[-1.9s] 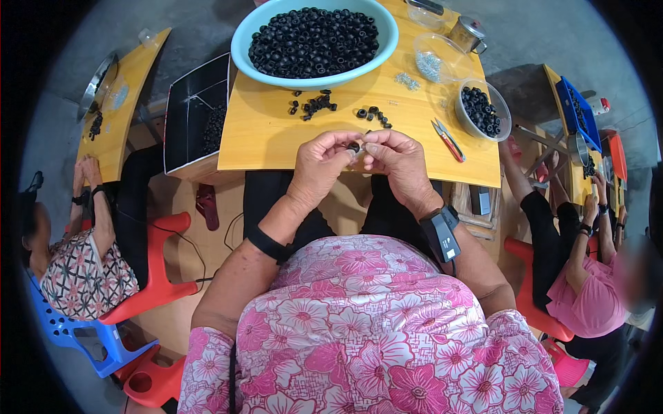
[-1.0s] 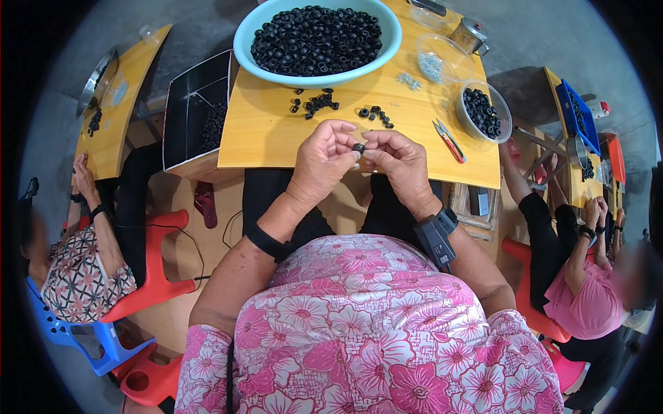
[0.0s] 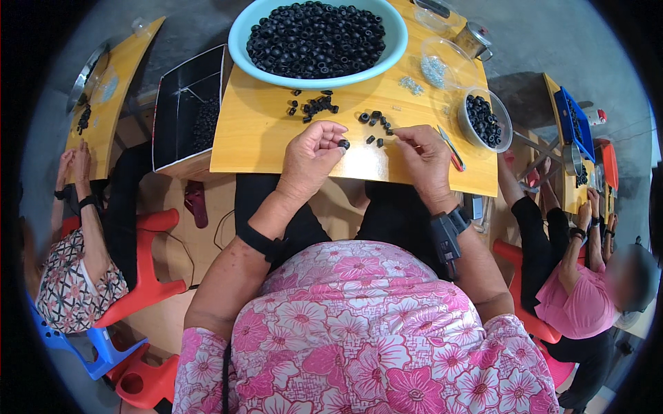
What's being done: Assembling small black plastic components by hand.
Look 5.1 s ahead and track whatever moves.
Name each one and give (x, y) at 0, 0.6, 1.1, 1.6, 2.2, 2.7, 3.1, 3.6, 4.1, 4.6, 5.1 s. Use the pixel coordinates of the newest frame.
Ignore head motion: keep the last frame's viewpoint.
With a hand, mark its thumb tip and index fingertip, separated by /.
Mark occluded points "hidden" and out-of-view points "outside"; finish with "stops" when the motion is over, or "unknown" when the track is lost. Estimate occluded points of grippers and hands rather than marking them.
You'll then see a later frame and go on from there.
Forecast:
round black plastic cap: (344, 144) (346, 146) (347, 149) (356, 154) stops
small black plastic insert: (380, 142) (381, 143) (390, 147) (368, 144) (365, 149) (363, 150) (361, 153) (361, 154) (361, 155) hidden hidden
left hand: (340, 150)/(343, 134) (344, 152)/(346, 135) (342, 156)/(348, 136) (352, 161)/(357, 137) stops
right hand: (399, 145)/(400, 133) (383, 151)/(386, 142) (388, 149)/(386, 144) (374, 142)/(365, 137) (372, 147)/(366, 141) (370, 148)/(364, 144) (368, 149)/(363, 145) stops

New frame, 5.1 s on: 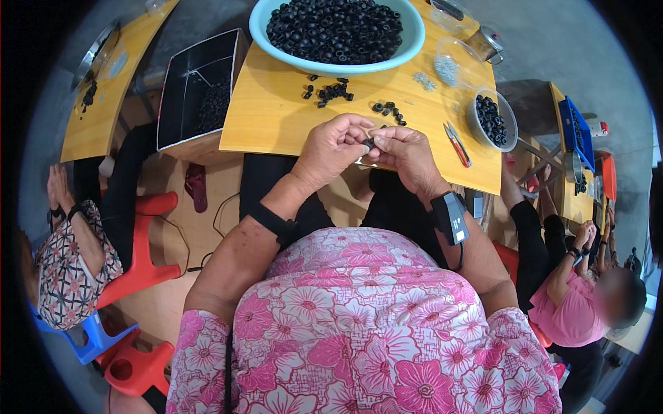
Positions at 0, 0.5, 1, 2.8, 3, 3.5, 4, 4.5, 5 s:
left hand: (364, 147)/(370, 128) (363, 150)/(370, 130) (363, 151)/(371, 132) (364, 158)/(370, 139) (367, 155)/(373, 135) (371, 161)/(377, 135) (370, 161)/(375, 131) (373, 156)/(378, 138) (374, 156)/(377, 140)
right hand: (379, 138)/(369, 136) (377, 142)/(369, 140) (377, 142)/(369, 142) (373, 153)/(368, 152) (372, 153)/(368, 148) stops

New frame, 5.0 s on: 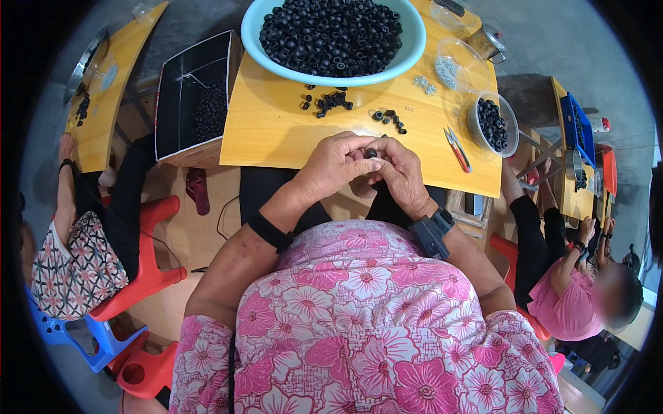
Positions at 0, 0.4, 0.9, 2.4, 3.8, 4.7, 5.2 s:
right hand: (375, 160)/(369, 152) (372, 156)/(366, 149) (388, 144)/(377, 155) (372, 160)/(366, 157) (373, 164)/(365, 155) (385, 139)/(376, 153) (385, 138)/(376, 153)

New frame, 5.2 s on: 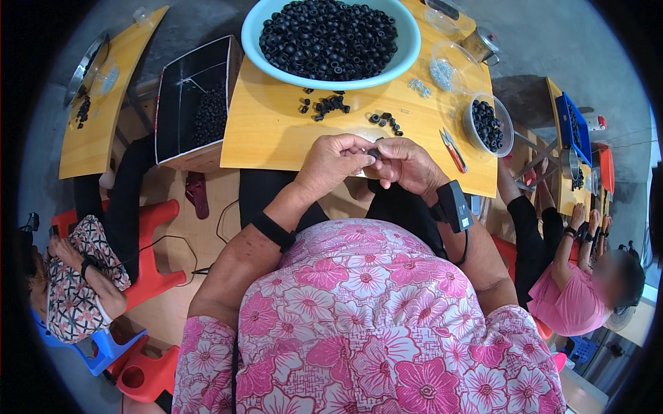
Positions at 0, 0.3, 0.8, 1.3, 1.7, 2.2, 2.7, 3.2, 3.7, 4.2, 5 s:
right hand: (383, 141)/(374, 155) (381, 146)/(374, 158) (373, 159)/(365, 153) (375, 162)/(366, 153) (374, 162)/(364, 153) (384, 148)/(374, 161) (384, 145)/(374, 160) (379, 149)/(373, 165) (379, 147)/(372, 160) (376, 150)/(370, 161) (371, 161)/(364, 156)

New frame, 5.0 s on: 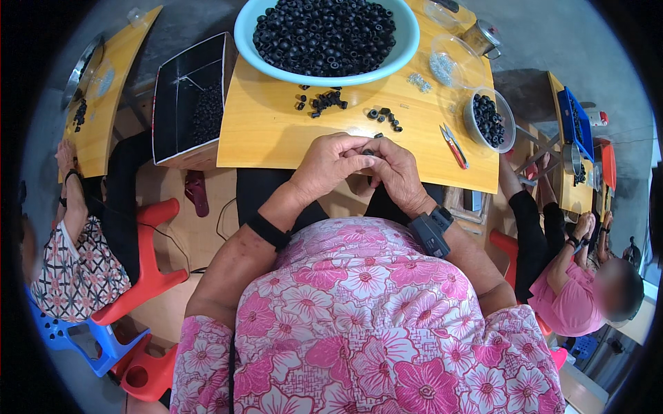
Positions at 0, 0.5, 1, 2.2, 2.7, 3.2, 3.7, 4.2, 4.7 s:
round black plastic cap: (368, 153) (369, 153) (425, 128) hidden hidden hidden hidden hidden hidden
round black plastic cap: (384, 111) (384, 111) (384, 111) (386, 112) (377, 131) (367, 143) (360, 141) (361, 142) (358, 136)
left hand: (371, 161)/(374, 146) (368, 162)/(371, 147) (361, 157)/(367, 142) (362, 158)/(368, 153) (358, 143)/(363, 133) (357, 148)/(363, 139) (354, 147)/(356, 143) (357, 148)/(357, 142) (353, 140)/(355, 133)
right hand: (370, 158)/(363, 153) (371, 158)/(363, 154) (421, 136)/(421, 128) (392, 117)/(390, 112) (379, 139)/(381, 129) (371, 152)/(374, 147) (412, 115)/(414, 108) (411, 110)/(410, 108) (409, 121)/(409, 117)

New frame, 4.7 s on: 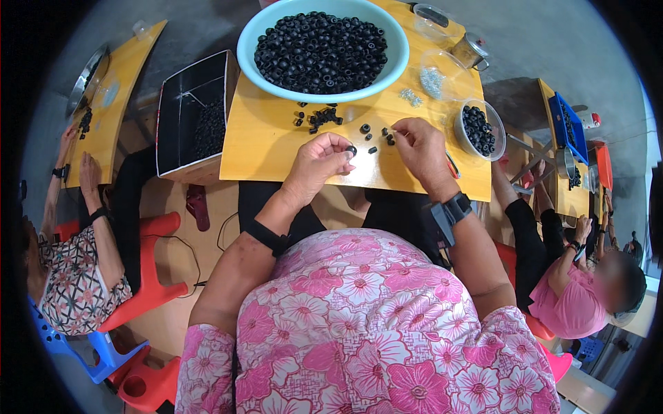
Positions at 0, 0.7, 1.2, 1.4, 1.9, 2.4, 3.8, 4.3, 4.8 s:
small black plastic insert: (372, 150) (372, 150) (372, 150) (372, 150) (372, 150) (373, 152) (362, 159) stops
tiny metal spring: (394, 131) (372, 142) (354, 151) (354, 150) hidden hidden hidden hidden hidden
right hand: (400, 135)/(400, 131) (362, 156)/(361, 149) (364, 156)/(359, 148) (368, 151)/(364, 143) (379, 156)/(376, 146) (376, 158)/(377, 152) (368, 159)/(364, 154) stops

